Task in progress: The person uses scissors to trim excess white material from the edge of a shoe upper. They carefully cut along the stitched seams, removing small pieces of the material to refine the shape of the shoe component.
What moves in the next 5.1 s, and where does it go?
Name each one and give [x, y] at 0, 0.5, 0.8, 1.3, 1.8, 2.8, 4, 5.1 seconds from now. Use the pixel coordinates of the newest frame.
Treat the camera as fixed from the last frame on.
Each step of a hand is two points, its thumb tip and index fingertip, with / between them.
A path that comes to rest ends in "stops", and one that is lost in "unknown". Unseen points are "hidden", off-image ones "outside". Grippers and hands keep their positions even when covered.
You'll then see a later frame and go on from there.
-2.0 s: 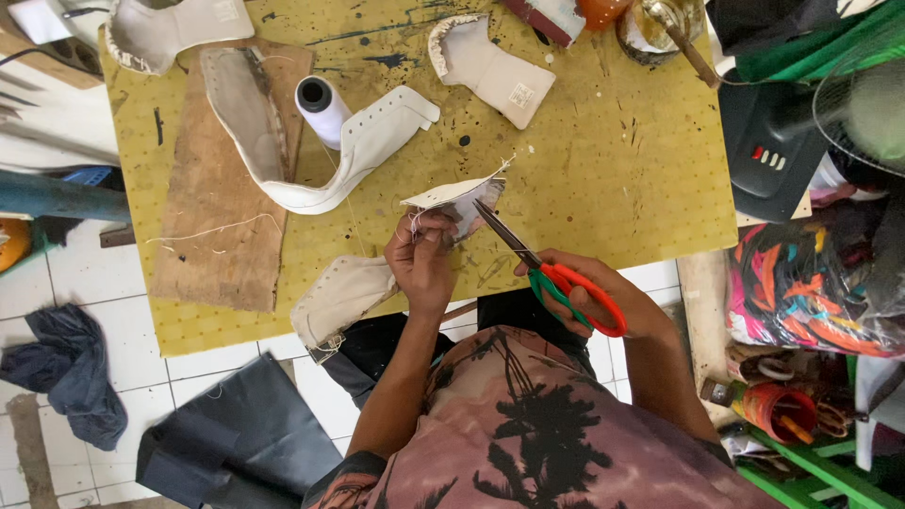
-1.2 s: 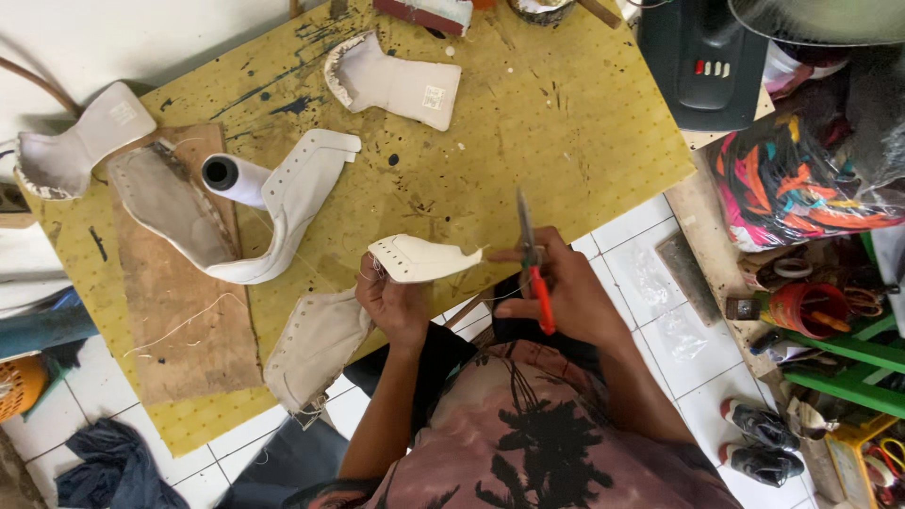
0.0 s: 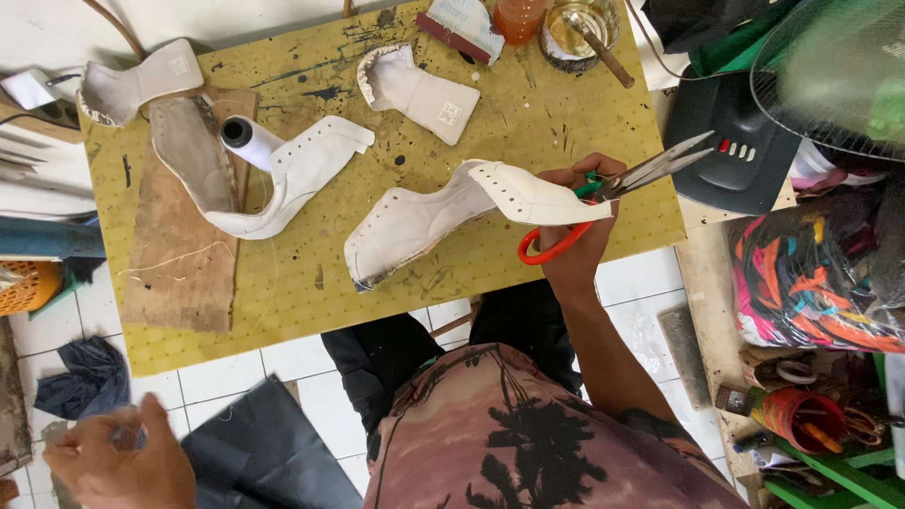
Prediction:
scissors with orange and green handles: [605, 191] [653, 215] [620, 212] [588, 193] [568, 181] [580, 206] [567, 207] [426, 212]
white leather shoe upper: [464, 201] [486, 233] [465, 236] [446, 223] [440, 217] [450, 233] [439, 237] [328, 323]
tangle of white thread scraps: [127, 436] [128, 414] [204, 388] [127, 320] [177, 336] [249, 296] [243, 277] [221, 286]
left hand: [146, 401]/[137, 425] [223, 410]/[146, 408] [203, 405]/[208, 395] [232, 331]/[99, 295] [173, 323]/[150, 315] [219, 291]/[199, 277] [243, 283]/[137, 199] [313, 334]/[317, 273]
right hand: [544, 192]/[576, 175] [559, 226]/[608, 202] [538, 220]/[582, 196] [509, 205]/[550, 184] [506, 199]/[539, 169] [517, 208]/[556, 179] [510, 224]/[542, 191] [410, 229]/[395, 211]

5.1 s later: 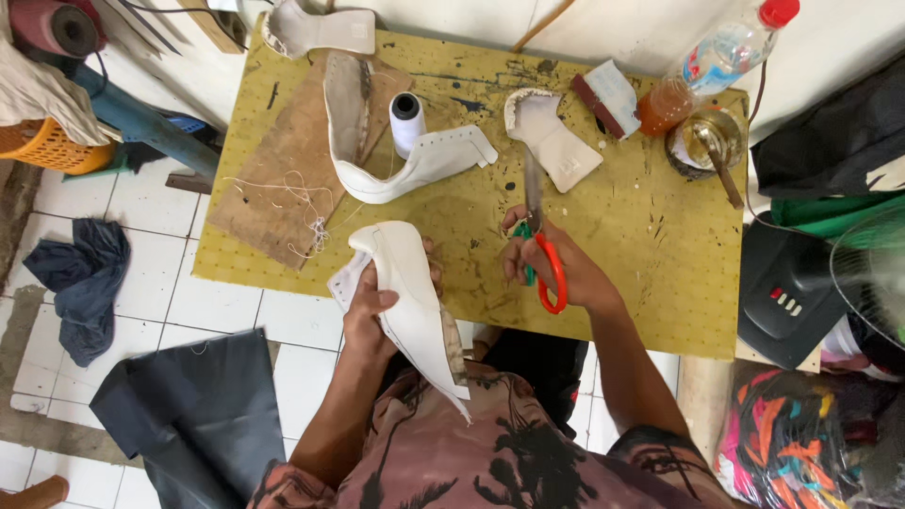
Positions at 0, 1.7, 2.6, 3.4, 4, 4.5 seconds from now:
scissors with orange and green handles: [537, 238] [595, 142] [681, 118] [594, 180] stops
white leather shoe upper: [407, 297] outside [531, 59] [441, 18] [445, 40] [450, 48]
left hand: [393, 301]/[413, 250] outside/[544, 17] [556, 86]/[558, 101] [455, 105]/[451, 72] [473, 124]/[456, 78] [475, 134]/[459, 92]
right hand: [525, 246]/[503, 225] [581, 137]/[564, 129] [569, 142]/[642, 95] [611, 206]/[553, 209] [637, 176]/[564, 235] [631, 172]/[566, 233]

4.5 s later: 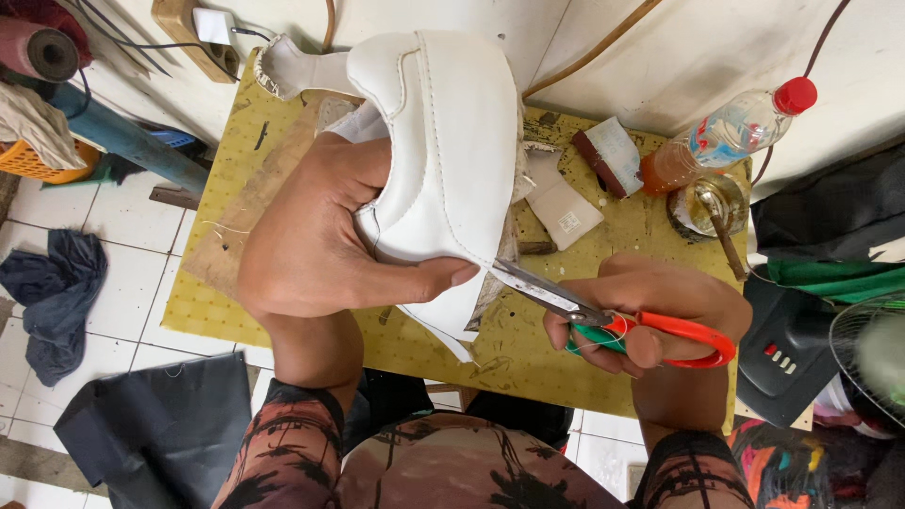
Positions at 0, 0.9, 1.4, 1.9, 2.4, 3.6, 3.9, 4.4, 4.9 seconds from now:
white leather shoe upper: [450, 170] [452, 173] [450, 176] [448, 169] [452, 171] [453, 173] [456, 174] [459, 171] [477, 174]
left hand: [473, 262]/[457, 217] [470, 261]/[451, 222] [476, 262]/[452, 226] [478, 254]/[448, 218] [479, 255]/[449, 220] [485, 262]/[455, 226] [487, 263]/[456, 232] [492, 265]/[449, 231] [512, 264]/[483, 219]
right hand: [649, 345]/[567, 350] [620, 360]/[556, 330] [582, 356]/[565, 330] [582, 356]/[565, 326] [596, 348]/[568, 322] [598, 359]/[565, 323] [605, 356]/[566, 326] [603, 362]/[561, 321] [579, 336]/[565, 320]

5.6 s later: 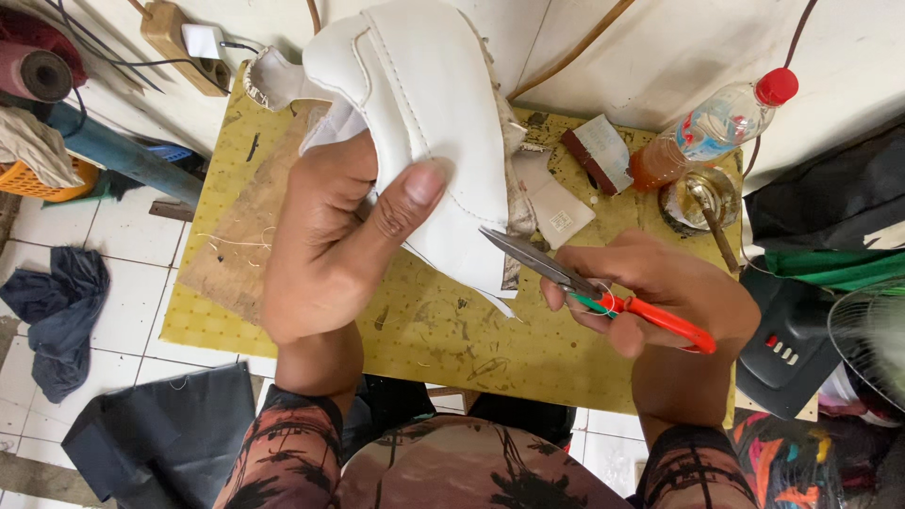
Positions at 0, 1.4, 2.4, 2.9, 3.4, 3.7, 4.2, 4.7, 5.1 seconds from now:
left hand: [437, 167]/[409, 223] [463, 190]/[452, 230] [453, 193]/[434, 231] [462, 196]/[443, 240] [449, 186]/[417, 240] [462, 192]/[437, 237] [473, 200]/[447, 239] [469, 194]/[444, 244] [478, 198]/[455, 243]
right hand: [621, 345]/[555, 310] [632, 338]/[565, 329] [583, 335]/[567, 333] [621, 348]/[563, 330] [627, 352]/[560, 319] [629, 344]/[559, 323] [609, 344]/[561, 326] [619, 355]/[561, 318] [613, 341]/[557, 322]

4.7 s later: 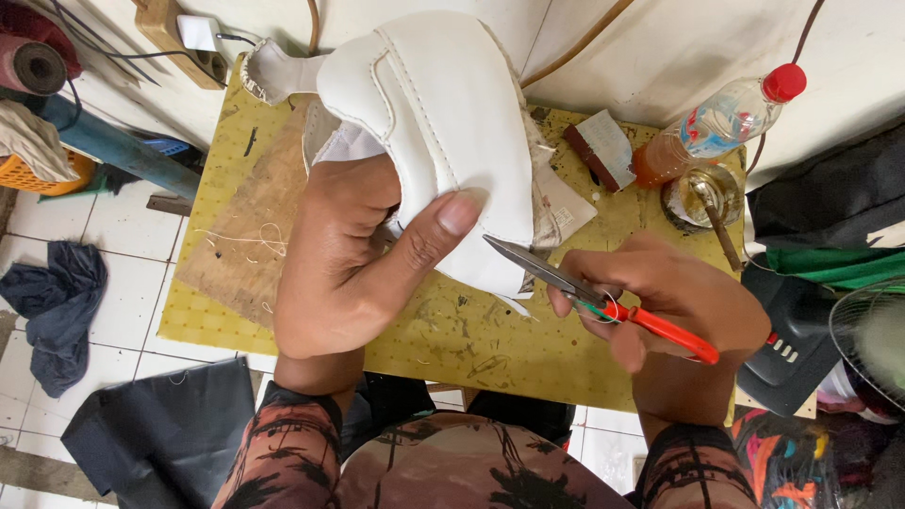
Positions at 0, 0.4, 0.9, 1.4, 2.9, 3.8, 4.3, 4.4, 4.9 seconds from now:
white leather shoe upper: [450, 141] [452, 140] [457, 146] [465, 136] [464, 127] [453, 122] [445, 115] [415, 96] [445, 108]
left hand: [472, 194]/[446, 244] [481, 198]/[458, 243] [484, 204]/[458, 244] [435, 160]/[388, 233] [436, 156]/[390, 231] [425, 170]/[394, 244] [457, 180]/[400, 257] [465, 189]/[407, 268] [428, 162]/[406, 226]
right hand: [624, 358]/[564, 317] [618, 343]/[559, 322] [642, 347]/[558, 317] [588, 325]/[562, 314] [607, 345]/[595, 284] [633, 356]/[615, 286] [614, 351]/[618, 298] [583, 328]/[610, 301] [630, 347]/[613, 300]

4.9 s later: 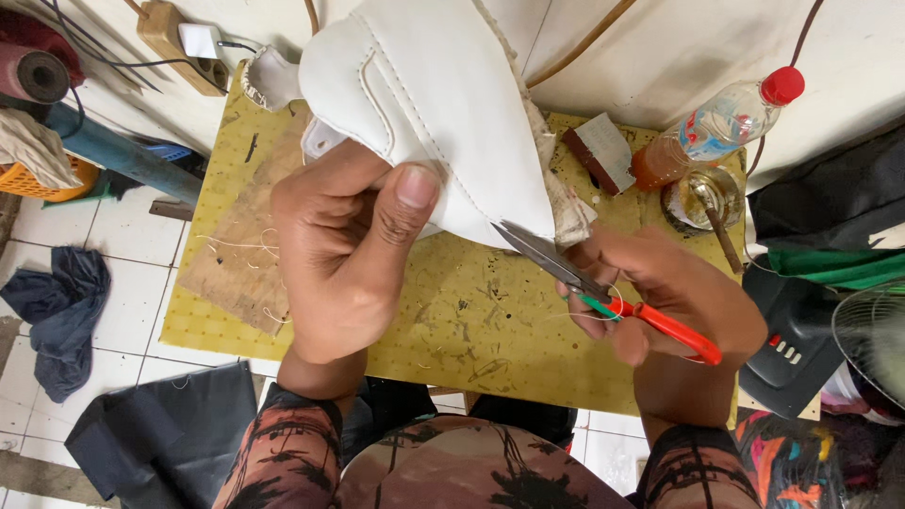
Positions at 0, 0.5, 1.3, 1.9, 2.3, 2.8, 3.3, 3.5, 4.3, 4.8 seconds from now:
scissors with orange and green handles: [605, 297] [602, 300] [602, 301] [599, 301] [586, 304] [597, 290] [604, 298] stops
white leather shoe upper: [441, 116] [439, 120] [450, 131] [459, 126] [446, 118] [464, 110] [464, 113] [469, 117] [459, 110] [470, 115]
left hand: [424, 170]/[403, 233] [439, 183]/[409, 245] [445, 187]/[394, 258] [420, 175]/[394, 250] [419, 178]/[392, 246] [433, 164]/[398, 223] [442, 175]/[417, 226] [445, 178]/[418, 231] [448, 176]/[420, 234] [450, 183]/[423, 238]
right hand: [628, 352]/[612, 304] [638, 356]/[549, 308] [578, 320]/[556, 314] [641, 358]/[546, 313] [610, 365]/[529, 301] [634, 341]/[532, 304] [645, 342]/[540, 314] [634, 348]/[543, 314] [580, 293]/[542, 305] [636, 357]/[536, 313]

